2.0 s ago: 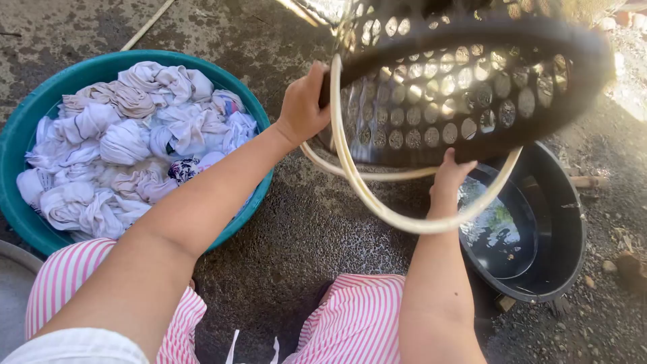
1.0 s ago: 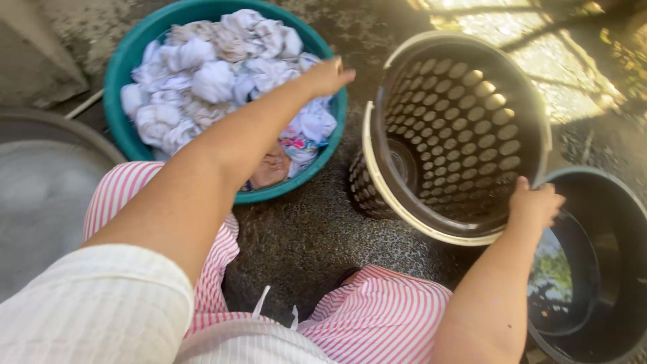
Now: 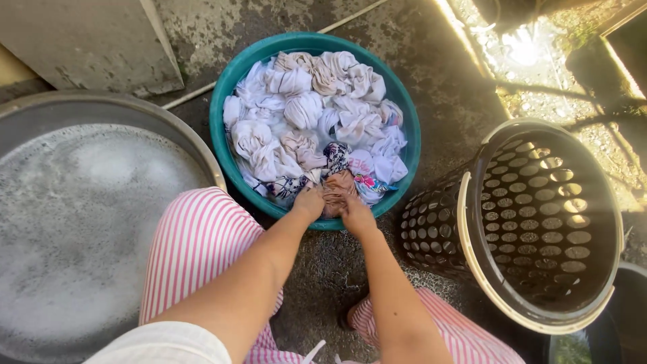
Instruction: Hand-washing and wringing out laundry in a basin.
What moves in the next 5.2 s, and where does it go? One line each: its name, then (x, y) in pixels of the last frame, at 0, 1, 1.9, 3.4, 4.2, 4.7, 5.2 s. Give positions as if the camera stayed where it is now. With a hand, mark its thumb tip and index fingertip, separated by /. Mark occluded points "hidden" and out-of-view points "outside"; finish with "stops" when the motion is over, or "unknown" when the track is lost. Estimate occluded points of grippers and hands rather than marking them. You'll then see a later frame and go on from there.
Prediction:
orange-brown garment: (339, 190) (347, 186) (398, 147) (360, 92) (380, 128) (359, 175) (369, 176)
left hand: (324, 200)/(329, 195) (331, 214)/(332, 212) (454, 68)/(469, 84) (381, 104)/(370, 86) (365, 101)/(386, 115) (395, 131)/(393, 143) (390, 173)/(379, 160)
right hand: (344, 208)/(347, 194) (340, 213)/(346, 192) (344, 178)/(367, 164) (383, 175)/(338, 184) (398, 126)/(417, 107) (358, 190)/(358, 173) (335, 213)/(334, 206)

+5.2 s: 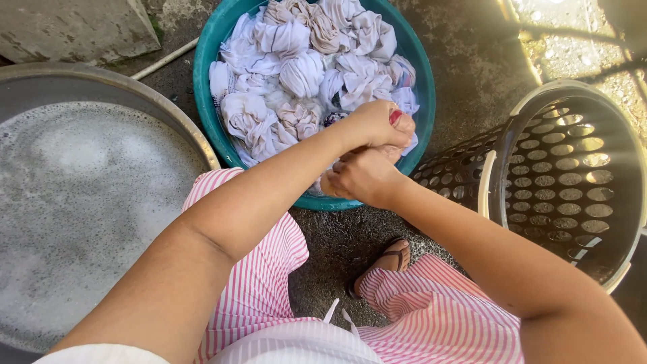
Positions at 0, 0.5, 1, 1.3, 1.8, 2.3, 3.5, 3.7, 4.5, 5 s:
orange-brown garment: (382, 150) (370, 146) (521, 153) (498, 167) (461, 189) stops
pale beige garment: (301, 116) (301, 116) (301, 116) (301, 116) (347, 135) (375, 130) (411, 116) (434, 48) (409, 78) (386, 104)
left hand: (405, 144)/(392, 128) (394, 136)/(384, 119) (396, 85)/(392, 88) (355, 122)/(346, 121) (354, 110)/(347, 104) (358, 73)/(348, 53) (501, 69)/(491, 49) outside (362, 87)/(364, 74) (390, 107)/(390, 71)
right hand: (342, 187)/(340, 179) (330, 183)/(333, 178) (579, 120)/(611, 134) (382, 135)/(384, 125) (337, 166)/(363, 142) (362, 135)/(364, 136) (327, 135)/(376, 115) (363, 100)/(374, 89) (465, 74)/(441, 44) (395, 105)/(352, 101)

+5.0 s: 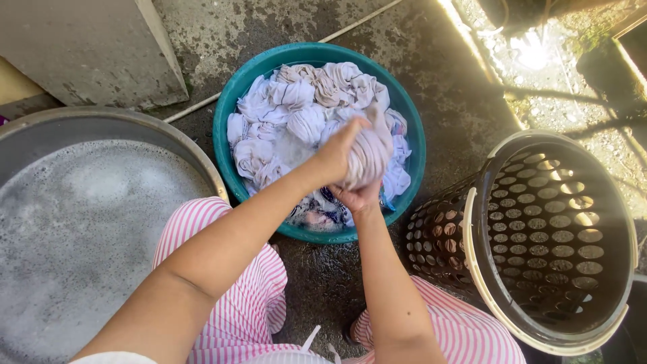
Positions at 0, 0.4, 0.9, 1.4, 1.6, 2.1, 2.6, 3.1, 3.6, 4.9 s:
pale beige garment: (366, 154) (390, 180) (368, 137) (378, 168) (359, 192) (355, 193) (361, 205) (495, 169) (493, 239) (493, 239)
navy and white floral garment: (326, 202) (326, 202) (326, 202) (326, 202) (326, 202) (326, 202) (326, 202) (326, 202) (345, 184) (347, 185)
left hand: (369, 156)/(368, 126) (390, 224)/(404, 175) (344, 105)/(366, 111) (368, 124)/(392, 151) (374, 146)/(384, 165) (375, 183)/(377, 177) (377, 198)/(371, 183) (542, 113)/(538, 119) (343, 189)/(350, 187) (362, 143)/(364, 125)
right hand: (378, 155)/(341, 151) (374, 164)/(350, 148) (398, 124)/(380, 119) (388, 186)/(396, 144) (355, 213)/(357, 180) (331, 235)/(321, 214) (339, 246)/(330, 233) (493, 173)/(500, 158) (367, 201)/(362, 197) (358, 205)/(373, 183)

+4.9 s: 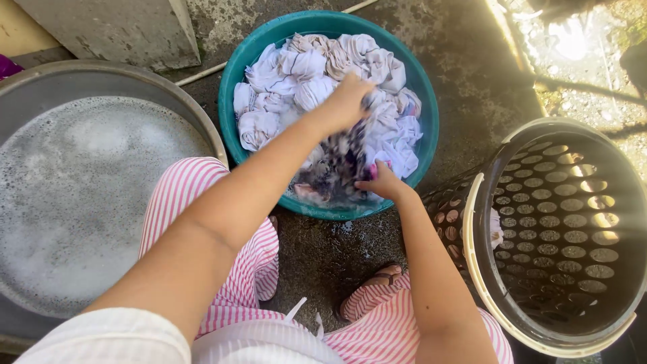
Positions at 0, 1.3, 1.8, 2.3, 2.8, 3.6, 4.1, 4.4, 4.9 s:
navy and white floral garment: (346, 157) (389, 72) (392, 111) (354, 59) (360, 114) (338, 116) (346, 123) (355, 120) (349, 140)
left hand: (367, 114)/(370, 93) outside (380, 157)/(372, 129) (348, 16)/(369, 11) (350, 86)/(363, 91) (336, 82)/(340, 79) (345, 84)/(351, 90) (334, 78)/(350, 90) (355, 113)/(372, 130)
right hand: (358, 180)/(377, 160) (452, 101)/(436, 86) (438, 96)/(416, 79) (402, 122)/(347, 129) (391, 120)/(364, 109) (394, 129)/(340, 124) (382, 117)/(355, 110) (371, 129)/(373, 111) (350, 150)/(353, 130)

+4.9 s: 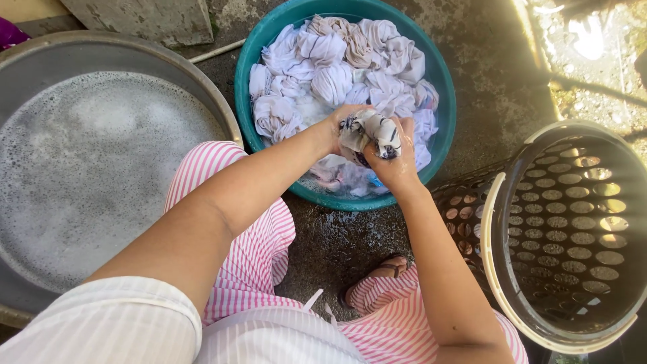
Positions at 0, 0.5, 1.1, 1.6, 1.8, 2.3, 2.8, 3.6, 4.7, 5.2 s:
navy and white floral garment: (370, 134) (583, 155) (516, 228) stops
small pink patterned garment: (329, 179) (341, 181) (348, 182) (414, 139) (389, 104) (385, 103) (389, 143) (400, 145) (520, 234) (520, 234)
lavender-white printed shirt: hidden hidden (359, 168) (359, 168) (359, 168) (359, 168) hidden hidden (354, 168) (436, 123)
left hand: (374, 107)/(391, 125) (571, 102)/(556, 107) (333, 181)/(330, 174) (445, 104)/(442, 87) (358, 61)/(340, 41) (355, 58)/(376, 64) (408, 160)/(412, 155) (399, 108)/(409, 127) (336, 185)/(335, 182) (546, 53)/(545, 46)
right hand: (371, 145)/(376, 125) (628, 160)/(643, 182) (356, 189)/(358, 171) (368, 153)/(377, 141) (412, 124)/(409, 113) (390, 134)/(391, 113) (414, 130)/(382, 122) (420, 132)/(425, 131) (358, 190)/(365, 179) (358, 164)/(425, 138)

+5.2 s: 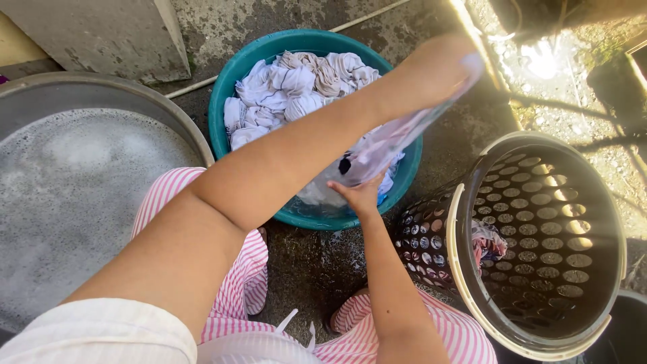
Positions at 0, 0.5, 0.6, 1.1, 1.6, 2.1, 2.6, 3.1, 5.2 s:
lavender-white printed shirt: (389, 142) (374, 95) (381, 126) (338, 141) (330, 138) (347, 154) (328, 159) (334, 173) (436, 222)
long off-white garment: (318, 190) (318, 190) (318, 190) (318, 190) (318, 190) (318, 190) (318, 190) (318, 190) (364, 94)
left hand: (473, 75)/(471, 68) outside (302, 63)/(275, 57) (310, 108)/(339, 115) (349, 131)/(344, 119) (344, 129)/(353, 136) (333, 138)/(344, 151) (353, 143)/(354, 154) (255, 19)/(248, 16)
right hand: (328, 184)/(390, 156) (431, 128)/(418, 109) (418, 126)/(405, 106) (360, 134)/(360, 135) (356, 145)/(312, 155) (360, 141)/(341, 138) (335, 165)/(344, 140) (337, 184)/(346, 158) (415, 126)/(407, 117)

